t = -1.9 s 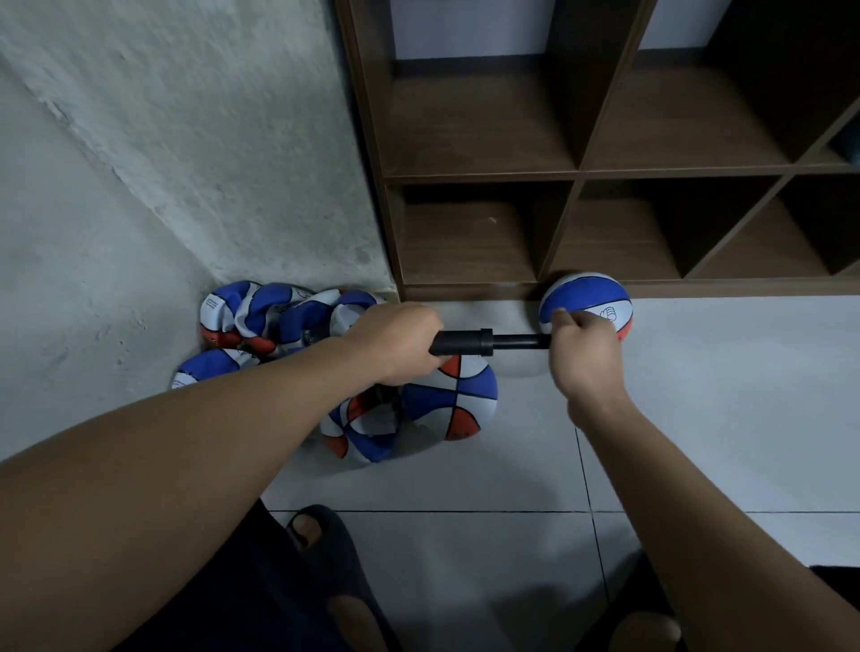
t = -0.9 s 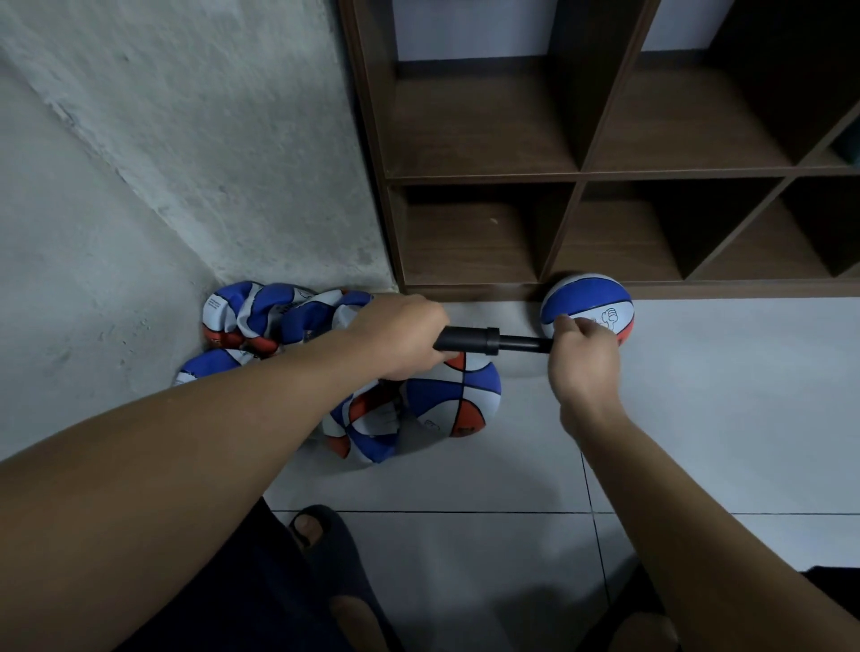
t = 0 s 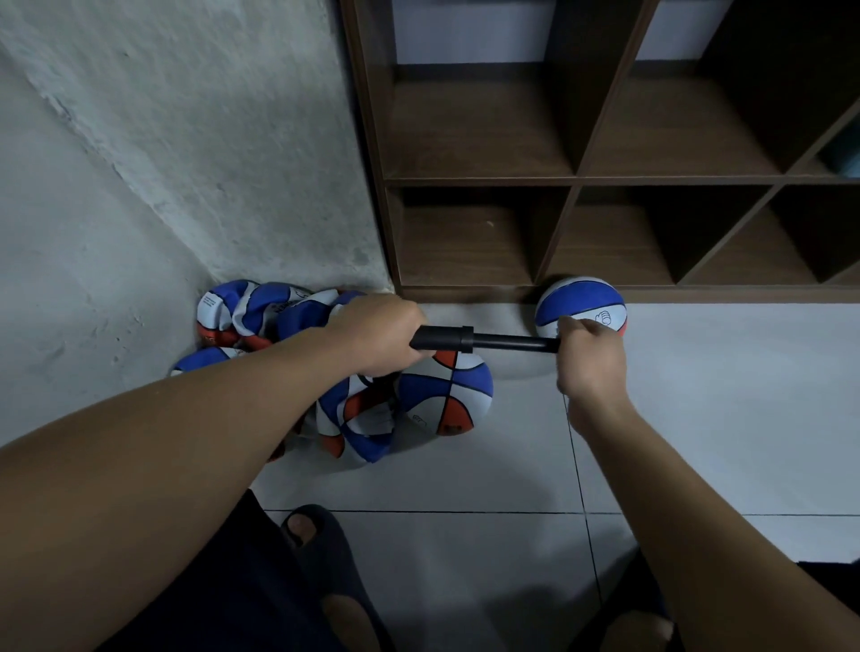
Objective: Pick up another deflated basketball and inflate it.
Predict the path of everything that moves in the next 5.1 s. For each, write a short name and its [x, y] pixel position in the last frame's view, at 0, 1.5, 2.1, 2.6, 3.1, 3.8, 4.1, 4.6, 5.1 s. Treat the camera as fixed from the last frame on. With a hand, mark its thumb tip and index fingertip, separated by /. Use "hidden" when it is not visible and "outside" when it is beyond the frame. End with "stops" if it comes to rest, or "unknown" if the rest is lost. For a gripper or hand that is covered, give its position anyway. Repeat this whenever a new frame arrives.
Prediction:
black hand pump with hose: [446, 337] [454, 354] [455, 338] [458, 348] [448, 341] [452, 353] [441, 328] [467, 337] [476, 290]
left hand: [431, 346]/[408, 350] [442, 362]/[432, 367] [430, 343]/[417, 348] [441, 352]/[432, 355] [415, 344]/[401, 349] [436, 358]/[425, 361] [408, 337]/[395, 345] [451, 343]/[439, 343] [460, 314]/[445, 315]
right hand: [565, 324]/[556, 336] [523, 318]/[507, 347] [559, 324]/[543, 343] [525, 318]/[508, 343] [572, 323]/[566, 339] [514, 329]/[504, 349] [577, 316]/[572, 330] [538, 304]/[523, 331] [514, 346]/[499, 346]

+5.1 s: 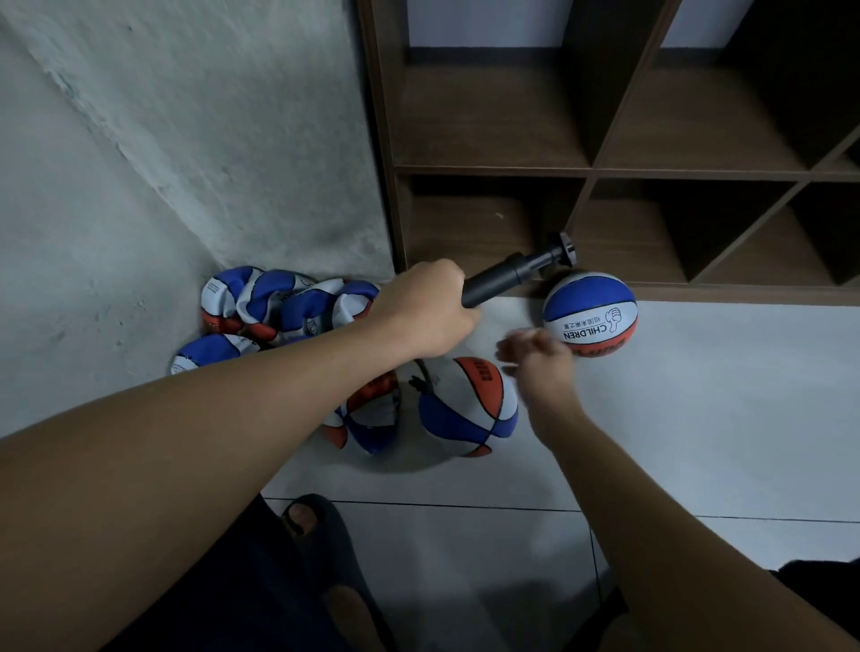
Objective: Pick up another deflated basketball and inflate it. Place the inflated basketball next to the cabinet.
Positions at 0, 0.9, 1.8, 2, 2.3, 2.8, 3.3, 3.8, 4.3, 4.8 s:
black hand pump with hose: [486, 284] [474, 338] [486, 236] [525, 222] [613, 230] [606, 268] [479, 222] [279, 267] [249, 279] [312, 261]
blue, white and red basketball: [468, 406] [494, 392] [556, 383] [694, 339] [764, 310] [687, 318] [682, 317] [692, 317] stops
blue, white and red basketball: [364, 413] [364, 413] [364, 413] [364, 413] [364, 413] [364, 413] [364, 413] [364, 413] [316, 400] [356, 417]
left hand: [469, 308]/[454, 308] [490, 368]/[477, 362] [500, 286]/[473, 275] [536, 279]/[516, 262] [622, 274]/[604, 265] [611, 301]/[600, 293] [488, 264]/[477, 259] [277, 311]/[267, 308] [243, 322]/[237, 312] [307, 301]/[298, 292]
right hand: [523, 342]/[507, 342] [475, 427]/[508, 354] [539, 422]/[550, 328] [686, 382]/[666, 282] [749, 345]/[785, 256] [682, 337]/[718, 275] [687, 330]/[694, 282] [397, 396]/[387, 345] [362, 399]/[365, 352] [400, 414]/[422, 365]

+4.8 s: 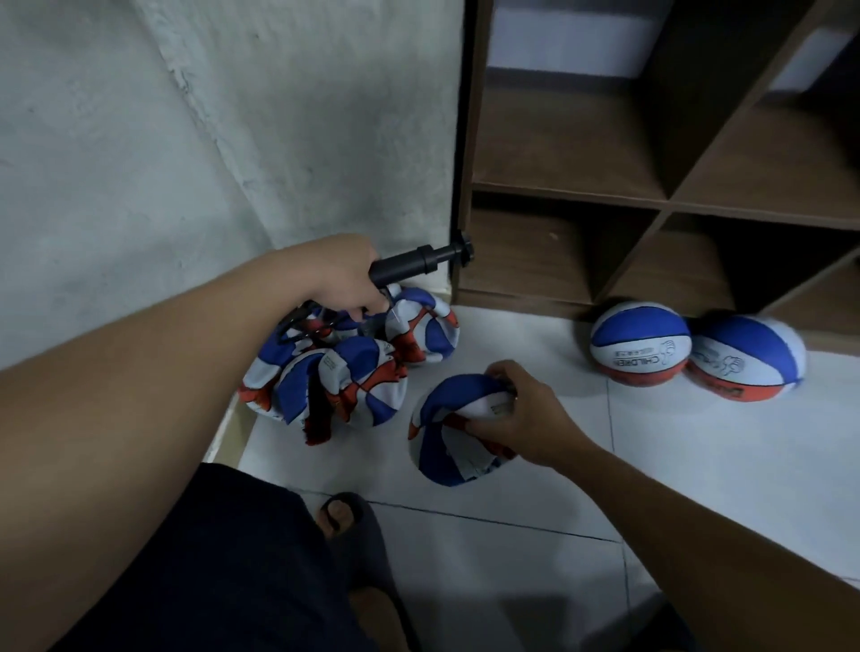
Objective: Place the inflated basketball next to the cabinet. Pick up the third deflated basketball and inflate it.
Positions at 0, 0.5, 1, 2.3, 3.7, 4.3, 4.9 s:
black hand pump with hose: [394, 269] [551, 247] [574, 282] [555, 314] [520, 367] [522, 385] [529, 388]
blue, white and red basketball: [464, 428] [564, 388] [572, 375] [558, 402] [541, 469] [522, 448] [522, 448]
left hand: [385, 306]/[376, 297] [559, 292]/[545, 294] [576, 312]/[544, 316] [555, 358]/[527, 348] [523, 401]/[495, 395] [506, 399]/[490, 388] [501, 390]/[492, 389]
right hand: [461, 425]/[484, 379] [550, 398]/[593, 339] [552, 366]/[590, 329] [529, 389]/[570, 338] [525, 471]/[532, 426] [584, 398]/[587, 395] [654, 384]/[640, 404]

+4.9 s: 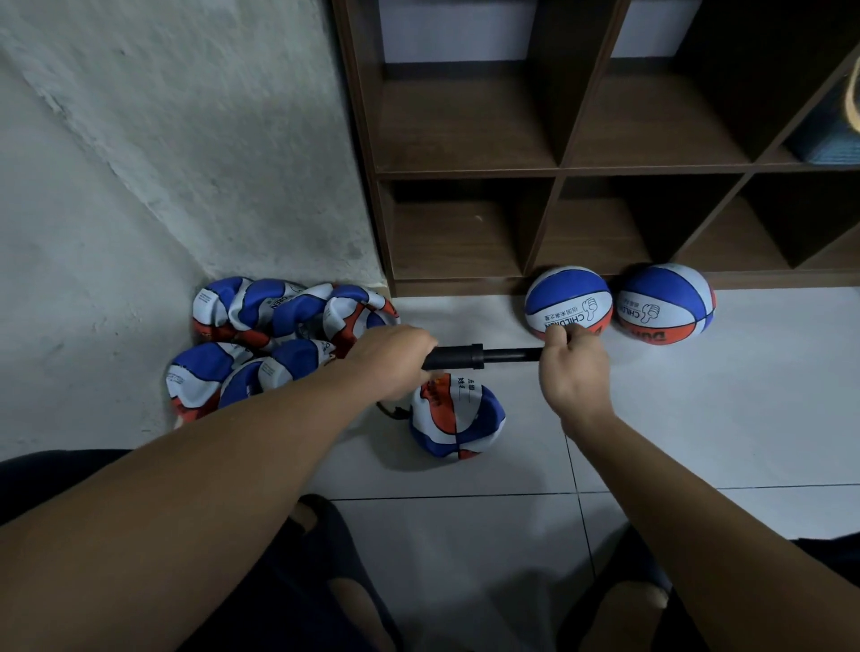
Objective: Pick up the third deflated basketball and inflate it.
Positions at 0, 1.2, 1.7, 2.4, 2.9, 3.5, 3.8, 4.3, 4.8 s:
black hand pump with hose: [453, 358] [451, 351] [401, 357] [378, 327] [377, 225] [393, 239] [383, 248] [387, 263] [412, 327]
blue, white and red basketball: [457, 415] [457, 415] [449, 408] [469, 378] [466, 294] [461, 334] [451, 340] [455, 353] [477, 413]
left hand: [431, 364]/[422, 365] [429, 357]/[426, 357] [396, 371]/[379, 368] [379, 349]/[367, 359] [416, 242]/[416, 277] [429, 303]/[419, 288] [417, 312]/[401, 296] [408, 318]/[400, 308] [412, 356]/[399, 354]
right hand: [561, 333]/[551, 353] [521, 326]/[512, 337] [479, 394]/[474, 392] [493, 360]/[498, 365] [500, 295]/[510, 314] [468, 322]/[516, 338] [482, 325]/[526, 348] [492, 339]/[527, 360] [493, 391]/[504, 391]

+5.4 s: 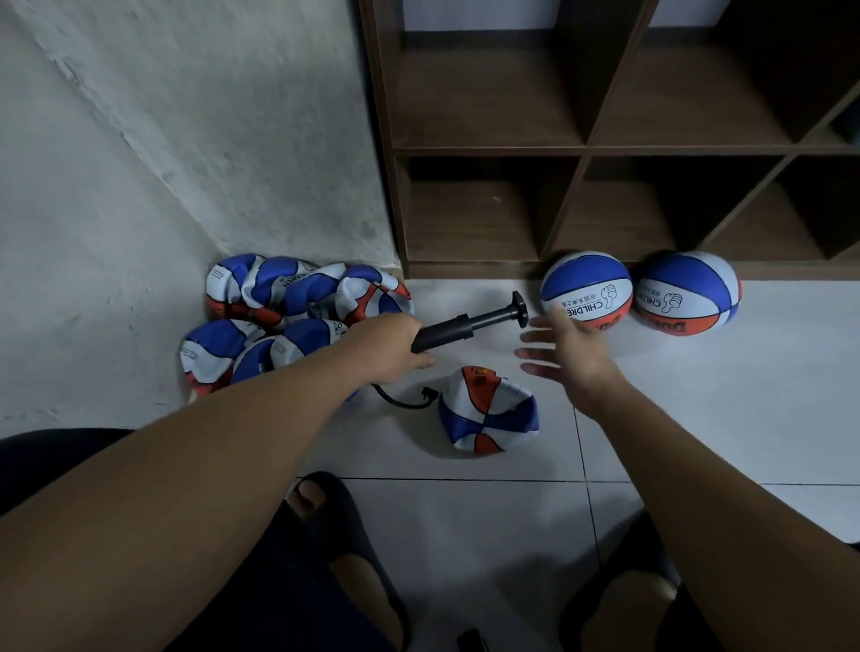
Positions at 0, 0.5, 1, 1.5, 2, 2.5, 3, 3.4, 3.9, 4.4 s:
black hand pump with hose: [438, 333] [452, 349] [461, 352] [453, 345] [452, 359] [462, 352] [440, 335] [451, 347] stops
left hand: [435, 359]/[416, 351] [435, 368]/[416, 361] [456, 355]/[439, 356] [444, 354]/[428, 353] [447, 358]/[415, 368] [446, 346]/[436, 352] [420, 334]/[398, 344] [435, 345]/[421, 353] [448, 339]/[437, 345] [429, 342]/[413, 351]
right hand: [551, 306]/[528, 327] [583, 336]/[574, 339] [542, 326]/[529, 339] [536, 329]/[540, 339] [534, 349]/[529, 355] [520, 339]/[509, 352] [572, 329]/[569, 326] [538, 337]/[525, 346] [515, 321]/[505, 337] [556, 333]/[555, 336]

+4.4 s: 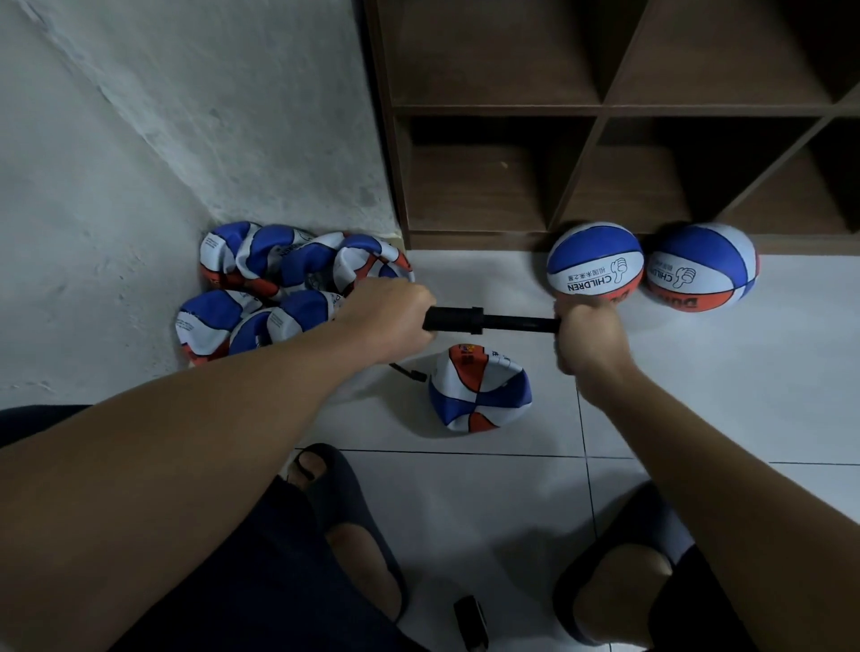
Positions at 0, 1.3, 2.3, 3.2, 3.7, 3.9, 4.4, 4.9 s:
black hand pump with hose: [453, 320] [459, 316] [445, 315] [442, 318] [396, 293] [393, 312] [396, 294] [409, 246]
blue, white and red basketball: [480, 387] [480, 387] [480, 387] [480, 387] [469, 383] [468, 383] [483, 364] [497, 337]
left hand: [429, 316]/[412, 326] [439, 315]/[424, 323] [414, 314]/[401, 324] [431, 318]/[416, 326] [391, 311]/[375, 321] [392, 332]/[377, 339] [407, 319]/[399, 322] [416, 304]/[426, 282]
right hand: [562, 309]/[561, 312] [553, 305]/[542, 316] [569, 299]/[560, 300] [494, 286]/[486, 303] [482, 355]/[477, 344] [478, 372]/[475, 354] [489, 337]/[491, 328] [517, 284]/[513, 250]

